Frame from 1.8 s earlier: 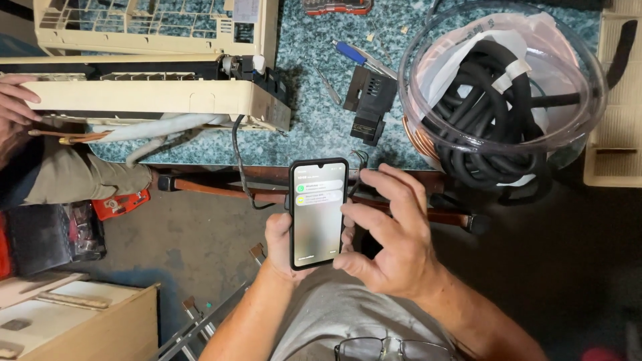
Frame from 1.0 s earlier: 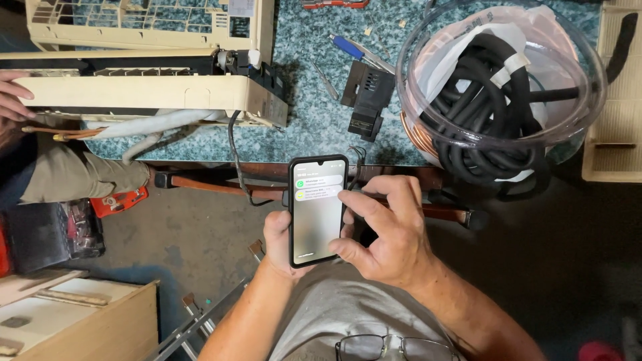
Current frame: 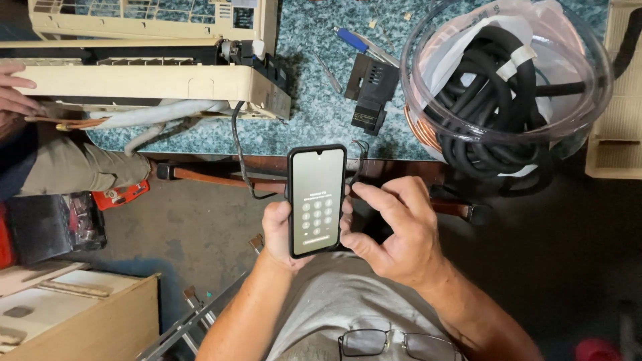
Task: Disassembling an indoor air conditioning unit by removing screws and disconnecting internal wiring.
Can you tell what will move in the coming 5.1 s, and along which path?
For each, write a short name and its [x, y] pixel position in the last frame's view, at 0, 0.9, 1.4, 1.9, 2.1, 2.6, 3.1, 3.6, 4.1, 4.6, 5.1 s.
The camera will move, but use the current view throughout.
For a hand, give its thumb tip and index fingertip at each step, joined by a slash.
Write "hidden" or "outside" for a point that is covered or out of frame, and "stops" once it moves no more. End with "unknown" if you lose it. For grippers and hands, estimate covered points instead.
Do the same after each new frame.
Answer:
black smartphone: [316, 202] [318, 197] [306, 192] [301, 191] [305, 190] [307, 186] [310, 184] [312, 184] [309, 183] [307, 187] [301, 183]
left hand: [286, 205]/[340, 188] [290, 199]/[333, 183] [277, 194]/[330, 174] [273, 187]/[325, 170] [275, 189]/[327, 173] [275, 190]/[329, 174] [280, 190]/[332, 172] [279, 190]/[335, 173] [276, 189]/[333, 171] [274, 193]/[329, 174] [270, 184]/[326, 169]
right hand: [345, 239]/[359, 185] [313, 252]/[307, 209] [322, 251]/[315, 222] [332, 241]/[326, 218] [337, 238]/[331, 213] [329, 260]/[316, 236] [329, 263]/[312, 235] [337, 253]/[321, 226] [341, 254]/[329, 243] [337, 258]/[321, 239] [333, 254]/[319, 234]

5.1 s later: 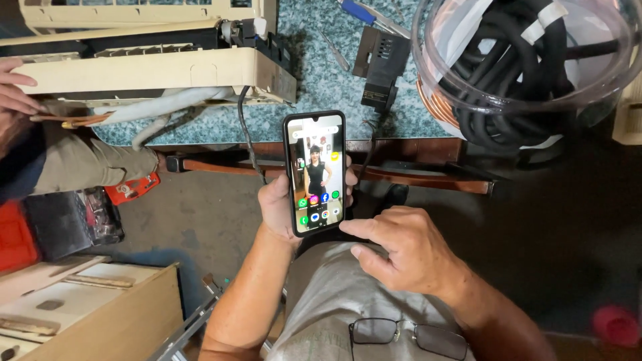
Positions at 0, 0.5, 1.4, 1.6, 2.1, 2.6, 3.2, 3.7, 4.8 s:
black smartphone: [316, 173] [317, 176] [315, 184] [317, 183] [318, 185] [297, 157] [318, 112] [302, 54] [292, 75]
left hand: [285, 177]/[341, 157] [286, 178]/[342, 162] [289, 189]/[332, 173] [289, 189]/[334, 169] [287, 188]/[330, 175] [271, 162]/[310, 147] [324, 117]/[324, 94] [266, 36]/outside [265, 16]/[270, 29]
right hand: [354, 246]/[339, 226] [340, 241]/[324, 205] [348, 217]/[349, 188] [351, 215]/[353, 187] [339, 216]/[336, 174] [320, 186]/[322, 144] [292, 141]/[315, 99] [285, 78]/[291, 61] [278, 86]/[276, 84]

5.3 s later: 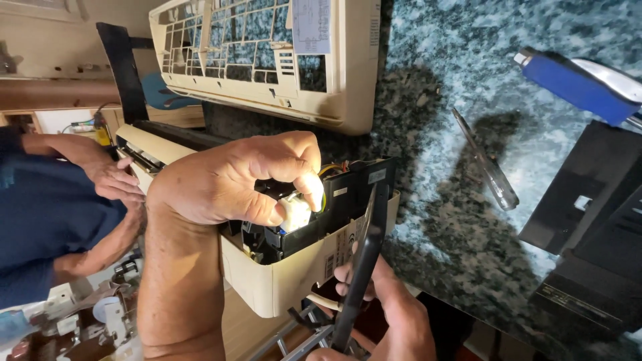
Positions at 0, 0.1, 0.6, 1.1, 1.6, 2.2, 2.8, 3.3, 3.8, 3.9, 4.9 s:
black smartphone: [359, 273] [362, 266] [375, 276] [364, 272] [363, 272] [369, 270] [367, 266] [366, 268] [375, 266] [373, 266] [370, 271]
white wire connector: [295, 213] [293, 210] [296, 213] [296, 210] [294, 210] [293, 206] [296, 202] [300, 200] [300, 204] [299, 203] [296, 211]
left hand: [288, 221]/[313, 212] [290, 220]/[314, 210] [289, 220]/[315, 210] [284, 217]/[312, 203] [292, 219]/[311, 212] [291, 210]/[302, 207] [293, 210]/[308, 202] [292, 207]/[317, 199] [297, 208]/[317, 200] stops
right hand: [316, 330]/[349, 243] [317, 332]/[350, 242] [338, 313]/[344, 253] [319, 337]/[355, 248] [303, 339]/[355, 247] [356, 279]/[357, 248] [330, 266]/[349, 233] [343, 268]/[349, 237] [350, 269]/[344, 239] [355, 279]/[347, 249] [354, 302]/[348, 257]

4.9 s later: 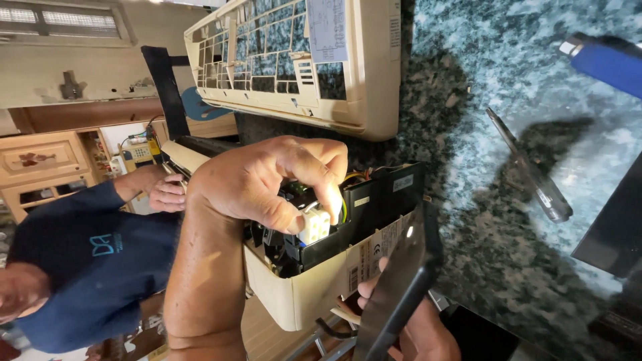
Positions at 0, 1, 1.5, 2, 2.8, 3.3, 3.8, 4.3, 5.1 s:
black smartphone: [399, 284] [393, 291] [397, 289] [398, 293] [402, 291] [401, 292] [401, 293] [413, 286] [380, 278]
white wire connector: [315, 226] [311, 228] [310, 229] [308, 230] [309, 230] [312, 229] [309, 228] [308, 223] [321, 214]
left hand: [319, 225]/[338, 217] [302, 234]/[333, 220] [302, 234]/[333, 221] [298, 235]/[333, 220] [303, 238]/[334, 223] [306, 235]/[335, 221] [301, 235]/[331, 219] [306, 239]/[334, 225] [315, 215]/[335, 207]
right hand: [381, 319]/[377, 267] [421, 287]/[382, 269] [422, 286]/[382, 269] [420, 289]/[384, 268] [421, 288]/[389, 265] [421, 284]/[383, 271] [416, 289]/[383, 270] [418, 285]/[391, 276] [323, 290]/[373, 241]

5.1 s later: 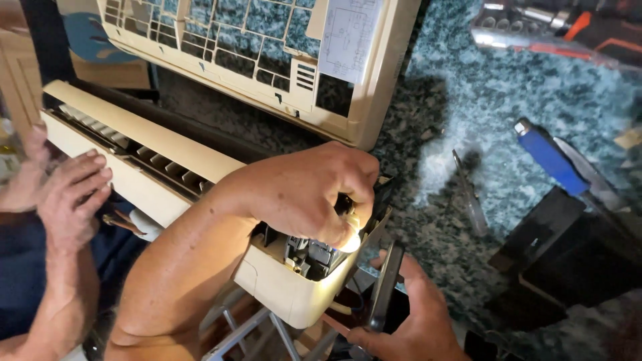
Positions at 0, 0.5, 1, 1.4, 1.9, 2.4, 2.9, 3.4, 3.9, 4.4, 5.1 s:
black smartphone: [384, 288] [395, 299] [397, 296] [406, 294] [389, 297] [375, 295] [367, 301] [373, 306] [390, 316] [437, 289] [416, 282]
white wire connector: [349, 237] hidden hidden hidden hidden [350, 219] [347, 222] [344, 226] [342, 228] hidden hidden
left hand: [347, 239]/[359, 229] [363, 232]/[366, 227] [345, 249]/[354, 234] [315, 265]/[311, 261] [334, 257]/[329, 251] [326, 244]/[325, 213] [365, 231]/[340, 220] [354, 251]/[328, 233] [349, 262]/[322, 245] [348, 254]/[342, 252] [344, 239]/[335, 221]
right hand: [341, 303]/[366, 251] [358, 317]/[382, 245] [351, 334]/[383, 268] [362, 330]/[406, 264] [364, 342]/[402, 264] [349, 304]/[371, 246] [350, 296]/[370, 238] [350, 303]/[370, 243] [361, 317]/[383, 255] [380, 305]/[416, 245] [420, 318]/[429, 241]

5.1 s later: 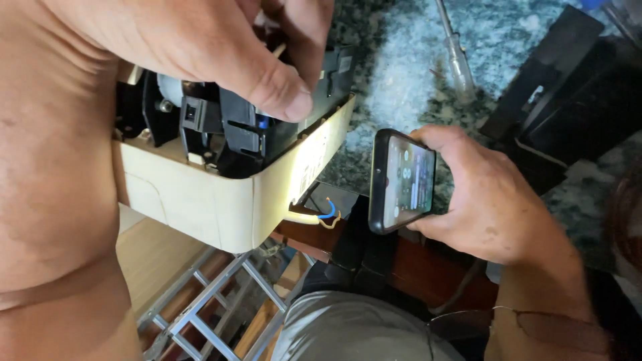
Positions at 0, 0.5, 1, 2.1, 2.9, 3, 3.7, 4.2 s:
black smartphone: [403, 182] [399, 183] [403, 179] [247, 158] [214, 123] [288, 122] [340, 65] [226, 149]
white wire connector: hidden hidden [278, 75] outside stops
right hand: [411, 221]/[414, 130] [390, 232]/[409, 143] [372, 232]/[393, 147] [277, 212]/[305, 124] [216, 211]/[270, 86] [255, 197]/[303, 91] [475, 79]/[412, 48] outside

